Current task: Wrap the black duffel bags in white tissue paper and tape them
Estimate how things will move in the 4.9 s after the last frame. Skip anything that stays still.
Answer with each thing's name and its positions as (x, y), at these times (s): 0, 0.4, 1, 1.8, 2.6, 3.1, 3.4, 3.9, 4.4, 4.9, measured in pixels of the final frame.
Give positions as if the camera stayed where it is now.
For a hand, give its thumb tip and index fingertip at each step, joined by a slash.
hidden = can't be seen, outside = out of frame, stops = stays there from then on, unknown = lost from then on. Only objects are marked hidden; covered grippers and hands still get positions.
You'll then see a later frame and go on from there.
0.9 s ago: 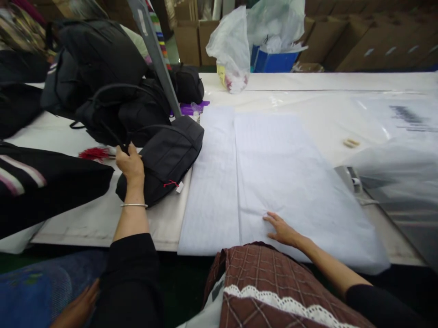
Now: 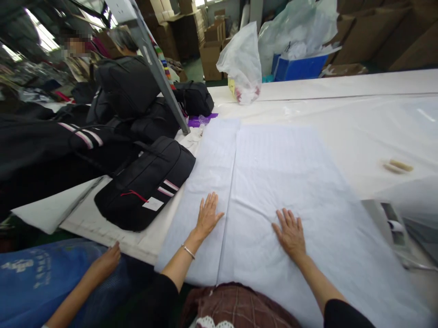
narrow white tissue paper sheet: (205, 196) (205, 196) (207, 192) (208, 185) (211, 173) (207, 154) stops
left hand: (219, 208)/(219, 193) (223, 206)/(220, 193) (225, 196)/(223, 185) (223, 161)/(224, 158) (233, 166)/(234, 158) (235, 164)/(235, 159) (237, 165)/(236, 159) (237, 166)/(237, 160) (243, 167)/(239, 160) (244, 166)/(241, 156)
right hand: (276, 222)/(278, 211) (276, 225)/(278, 211) (275, 226)/(279, 211) (276, 225)/(279, 210) (244, 159)/(244, 152) stops

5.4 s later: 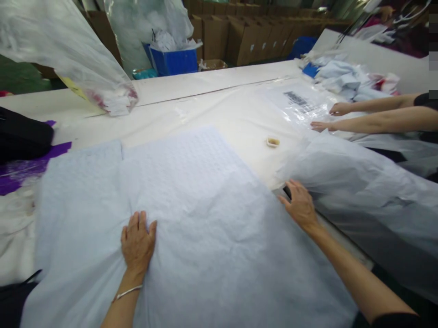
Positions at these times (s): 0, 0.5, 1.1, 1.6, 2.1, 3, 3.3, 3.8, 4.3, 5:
piece of clear tape: hidden hidden (301, 212) (313, 220) (256, 192) (148, 165) (137, 171) (147, 174) (147, 174) hidden
right hand: (275, 194)/(279, 185) (278, 193)/(288, 189) (309, 209)/(308, 214) (319, 222)/(324, 230) (244, 194)/(251, 201) (131, 171)/(139, 157) (118, 183)/(124, 169) (226, 251)/(219, 228) outside/(303, 297) outside

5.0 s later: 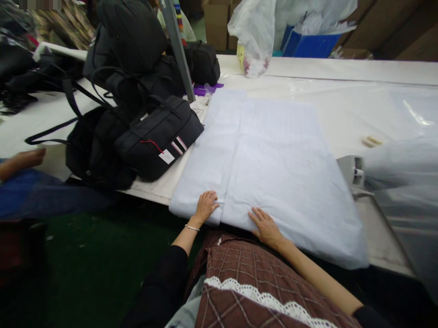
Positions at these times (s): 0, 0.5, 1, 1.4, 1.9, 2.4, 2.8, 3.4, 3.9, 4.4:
narrow white tissue paper sheet: (211, 155) (208, 157) (211, 158) (215, 158) (214, 158) (217, 159) (216, 165) (218, 155) stops
left hand: (217, 205)/(217, 200) (225, 204)/(224, 203) (229, 205)/(229, 205) (209, 180)/(208, 184) (224, 194)/(222, 197) (235, 207)/(235, 204) (238, 201)/(239, 195) (235, 210)/(238, 195) (233, 206)/(236, 193) (233, 204)/(237, 192)
right hand: (257, 232)/(249, 214) (257, 236)/(246, 214) (257, 236)/(248, 214) (257, 236)/(248, 215) (256, 235)/(247, 215) (256, 236)/(248, 215) (256, 232)/(250, 216) (235, 157)/(237, 148) (313, 168)/(307, 165) (358, 178)/(358, 184)

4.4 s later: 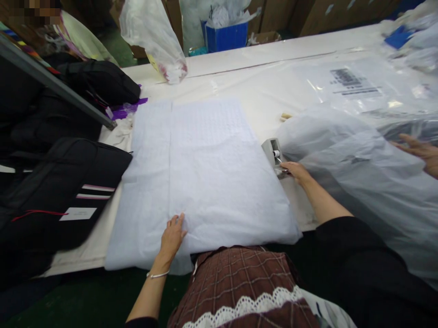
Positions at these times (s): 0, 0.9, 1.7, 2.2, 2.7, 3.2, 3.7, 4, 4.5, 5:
narrow white tissue paper sheet: (151, 182) (151, 182) (151, 182) (151, 182) (151, 182) (153, 174) (151, 164) (151, 164) (151, 164) (153, 177)
wide white tissue paper sheet: (222, 178) (222, 178) (222, 178) (222, 178) (230, 156) (236, 154) (242, 148) stops
piece of clear tape: (281, 166) (250, 181) (184, 179) (175, 179) (183, 159) stops
left hand: (182, 230)/(184, 215) (187, 232)/(186, 215) (185, 229)/(186, 216) (186, 233)/(186, 217) (187, 234)/(186, 216) (186, 222)/(183, 206) (186, 206)/(182, 190) (184, 220)/(182, 199) (189, 266)/(183, 245) (175, 251)/(174, 251)
right hand: (278, 161)/(281, 165) (251, 179)/(255, 180) (185, 175)/(192, 166) (177, 184)/(174, 174) (198, 149)/(200, 148) (195, 143)/(196, 143) (182, 177)/(180, 166) (191, 199)/(185, 189) (196, 210)/(188, 197) (219, 244)/(210, 231)

